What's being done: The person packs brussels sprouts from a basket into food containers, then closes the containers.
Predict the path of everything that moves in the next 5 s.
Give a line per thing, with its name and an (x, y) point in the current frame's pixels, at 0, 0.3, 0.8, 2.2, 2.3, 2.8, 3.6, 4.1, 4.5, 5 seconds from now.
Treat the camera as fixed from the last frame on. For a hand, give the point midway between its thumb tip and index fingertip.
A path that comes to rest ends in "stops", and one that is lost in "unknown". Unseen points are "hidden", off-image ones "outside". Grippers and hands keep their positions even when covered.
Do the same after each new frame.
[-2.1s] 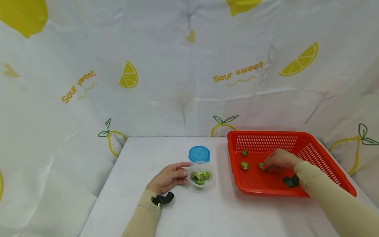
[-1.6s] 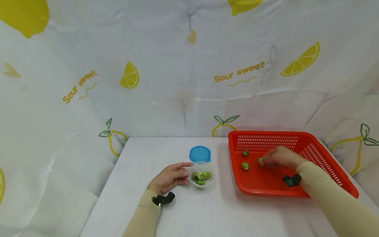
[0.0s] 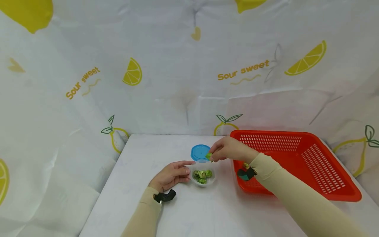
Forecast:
light green brussels sprout: (209, 156) (201, 162) (199, 166) stops
right hand: (214, 158) (206, 165) (204, 167) (252, 148) (257, 149) (256, 151) stops

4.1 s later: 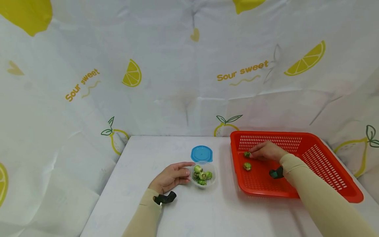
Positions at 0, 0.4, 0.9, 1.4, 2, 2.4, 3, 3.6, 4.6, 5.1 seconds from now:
small dark green brussels sprout: (247, 155) (247, 155) (248, 153) (245, 150) (236, 149) (215, 158) (198, 173) (197, 176) stops
right hand: (254, 156) (254, 155) (255, 154) (252, 150) (241, 149) (221, 158) (202, 174) (204, 173) (253, 160) (255, 164)

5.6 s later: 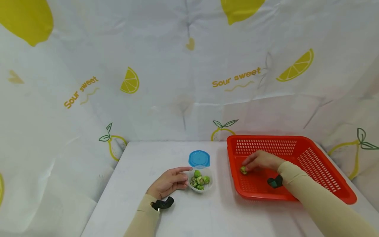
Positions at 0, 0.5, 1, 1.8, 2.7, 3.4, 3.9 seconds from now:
yellow-green brussels sprout: (243, 170) (244, 170) (243, 165) (242, 156) (227, 155) (204, 172) (206, 180)
right hand: (249, 169) (249, 169) (248, 165) (246, 156) (231, 154) (208, 172) (209, 180)

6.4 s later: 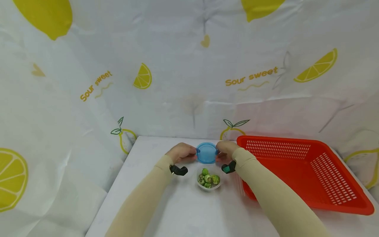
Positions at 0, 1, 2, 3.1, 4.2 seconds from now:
blue plastic lid: (207, 153) (206, 162) (209, 174) stops
left hand: (202, 153) (198, 158) (202, 170) (202, 172) (202, 167)
right hand: (222, 151) (223, 163) (226, 175) stops

